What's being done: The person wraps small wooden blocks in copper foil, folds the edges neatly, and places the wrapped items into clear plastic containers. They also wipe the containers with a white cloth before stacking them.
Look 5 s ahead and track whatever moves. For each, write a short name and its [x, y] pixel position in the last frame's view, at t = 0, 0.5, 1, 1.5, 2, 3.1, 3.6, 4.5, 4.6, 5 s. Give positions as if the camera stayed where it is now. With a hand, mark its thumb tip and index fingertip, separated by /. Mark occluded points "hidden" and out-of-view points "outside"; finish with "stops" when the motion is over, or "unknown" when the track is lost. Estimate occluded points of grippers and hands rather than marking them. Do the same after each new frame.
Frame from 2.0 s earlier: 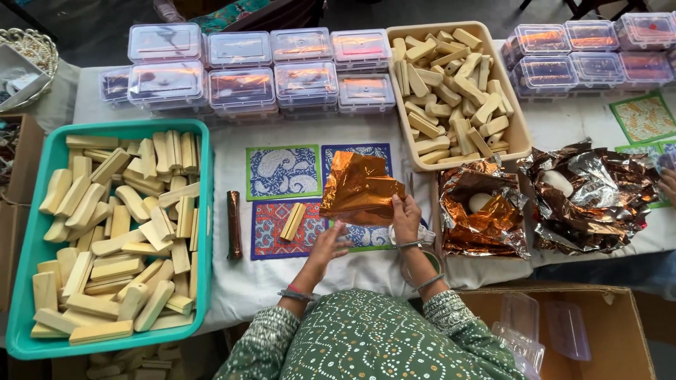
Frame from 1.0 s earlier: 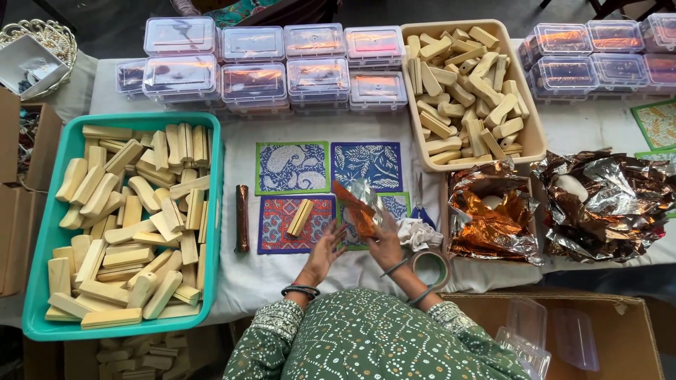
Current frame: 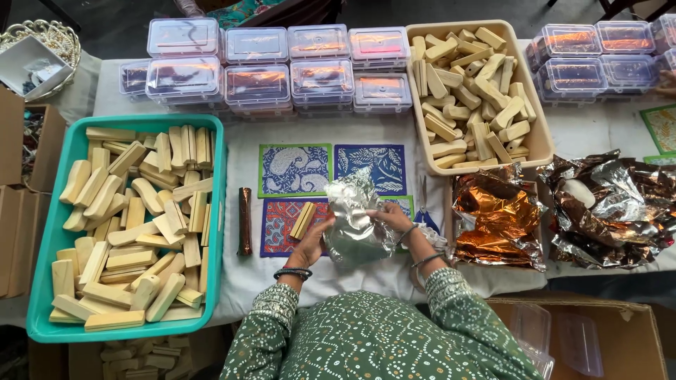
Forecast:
copper and silver foil sheet: [356, 218] [358, 211] [358, 206] [358, 210] [358, 208] [358, 212] [356, 213] [371, 206] [370, 206] [362, 213]
small bunch of wooden blocks: [302, 221] [302, 221] [302, 221] [302, 221] [302, 221] [302, 221] [302, 221] [304, 226] [302, 230] [353, 202]
left hand: [332, 220]/[339, 221] [344, 217]/[343, 203] [350, 233]/[344, 213] [339, 243]/[329, 227] [366, 241]/[366, 221] [332, 242]/[318, 223] [322, 243]/[317, 241] [363, 228]/[359, 209] [380, 236]/[379, 214] [380, 243]/[372, 214]
right hand: [368, 212]/[370, 214] [377, 211]/[378, 215] [378, 208]/[380, 209] [378, 208]/[386, 210] [378, 208]/[383, 210] [363, 232]/[357, 215] [359, 239]/[356, 214] [325, 228]/[307, 217] [319, 229]/[299, 217] [364, 211]/[364, 201]

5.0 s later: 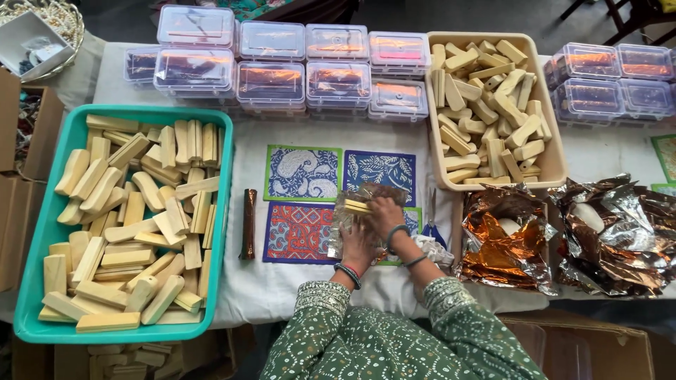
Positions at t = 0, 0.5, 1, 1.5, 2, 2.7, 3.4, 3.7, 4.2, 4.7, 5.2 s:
copper and silver foil sheet: [364, 216] [360, 214] [363, 217] [364, 217] [357, 221] [369, 216] [375, 213] [357, 204] [354, 209] [356, 208] [354, 213]
small bunch of wooden blocks: [358, 206] [369, 200] [373, 204] [373, 204] [369, 206] hidden hidden hidden hidden hidden hidden
left hand: [381, 248]/[374, 218] [382, 250]/[382, 222] [385, 255]/[382, 221] [388, 262]/[381, 223] [385, 261]/[380, 223] [366, 200]/[366, 198] [362, 202]/[367, 196] [372, 225]/[367, 206] [376, 257]/[370, 252] [355, 239]/[348, 220] [367, 251]/[369, 247]
right hand: [367, 215]/[368, 204] [375, 208]/[376, 197] [389, 193]/[393, 181] [386, 195]/[387, 184] [386, 210]/[384, 207] [383, 223]/[380, 213] [381, 207]/[384, 197] [375, 209]/[373, 199] stops

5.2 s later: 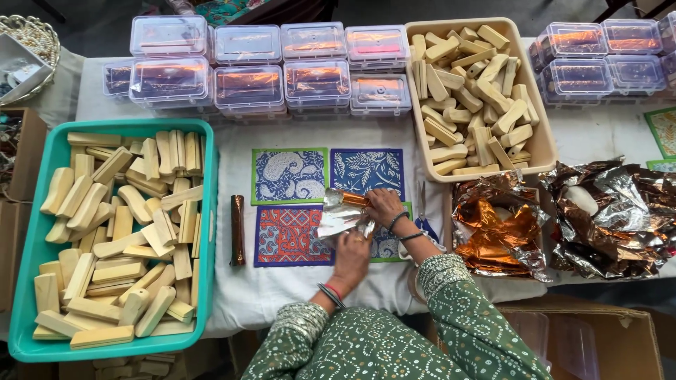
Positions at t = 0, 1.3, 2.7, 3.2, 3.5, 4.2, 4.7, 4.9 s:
copper and silver foil sheet: [346, 212] [347, 221] [362, 214] [364, 208] [366, 207] [348, 205] [347, 220] [347, 222]
left hand: [361, 249]/[363, 246] [374, 273]/[377, 249] [350, 200]/[354, 196] [351, 199]/[353, 195] [354, 201]/[355, 196] [358, 222]/[358, 208] [365, 247]/[369, 243] [369, 252]/[371, 246]
right hand: [367, 209]/[368, 197] [369, 210]/[362, 200] [369, 213]/[364, 187] [373, 207]/[369, 191] [395, 192]/[388, 180] [365, 204]/[361, 194] [365, 211]/[362, 200] [366, 213]/[363, 205]

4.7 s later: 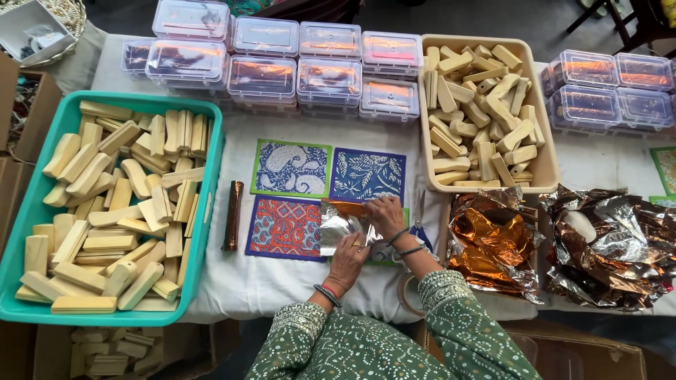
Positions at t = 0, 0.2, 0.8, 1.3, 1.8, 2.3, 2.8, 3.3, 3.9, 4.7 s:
left hand: [361, 252]/[365, 248] [364, 257]/[367, 252] [372, 286]/[377, 261] [369, 292]/[376, 263] [372, 294]/[377, 263] [371, 276]/[368, 250] [350, 233]/[353, 224] [355, 255]/[349, 240] [358, 262]/[348, 238] [358, 270]/[354, 238]
right hand: [365, 216]/[363, 205] [366, 219]/[364, 210] [360, 224]/[360, 220] [361, 222]/[363, 204] [360, 218]/[360, 205] [363, 216]/[361, 209] [358, 211]/[359, 204] [360, 216]/[355, 207] [360, 225]/[354, 214] [361, 212]/[360, 209]

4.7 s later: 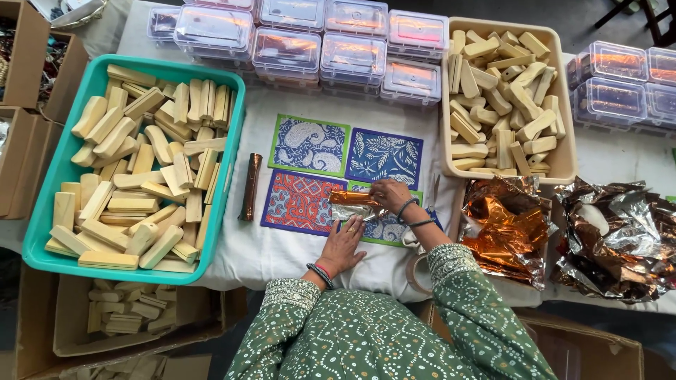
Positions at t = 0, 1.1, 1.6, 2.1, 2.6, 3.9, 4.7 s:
copper and silver foil sheet: [356, 205] [351, 205] [351, 211] [354, 221] [357, 228] [292, 204] [271, 198]
left hand: [365, 253]/[363, 222] [363, 255]/[362, 224] [355, 251]/[355, 232] [344, 219]/[342, 203] [348, 229]/[349, 216] [301, 218]/[299, 219] [280, 236]/[277, 235]
right hand: [371, 196]/[371, 194] [370, 209]/[367, 197] [369, 216]/[366, 208] [370, 228]/[364, 218] [368, 231]/[366, 219] [305, 211]/[304, 210] [284, 201]/[288, 201]

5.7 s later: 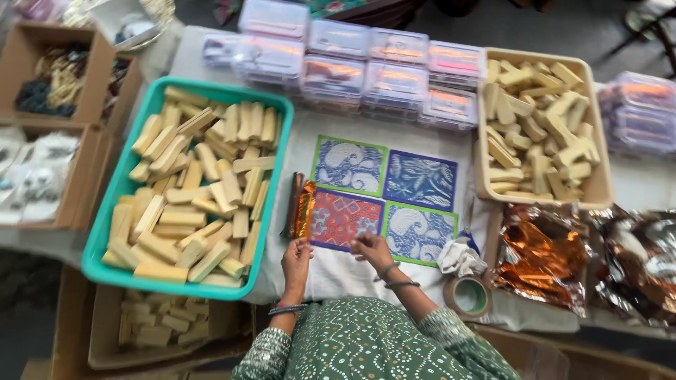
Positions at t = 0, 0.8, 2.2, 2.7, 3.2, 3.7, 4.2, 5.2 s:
copper and silver foil sheet: [304, 210] [277, 224] stops
clear plastic container with lid: hidden [565, 376] hidden [552, 376] [561, 367] [367, 230] [354, 226] [366, 234]
left hand: [306, 245]/[305, 240] [361, 235]/[366, 243] [342, 248]/[345, 256] [342, 251]/[345, 258] [340, 250]/[342, 257] [325, 228]/[336, 219] [335, 233]/[325, 218] [350, 253]/[331, 216]
right hand: [352, 241]/[353, 241] outside unknown

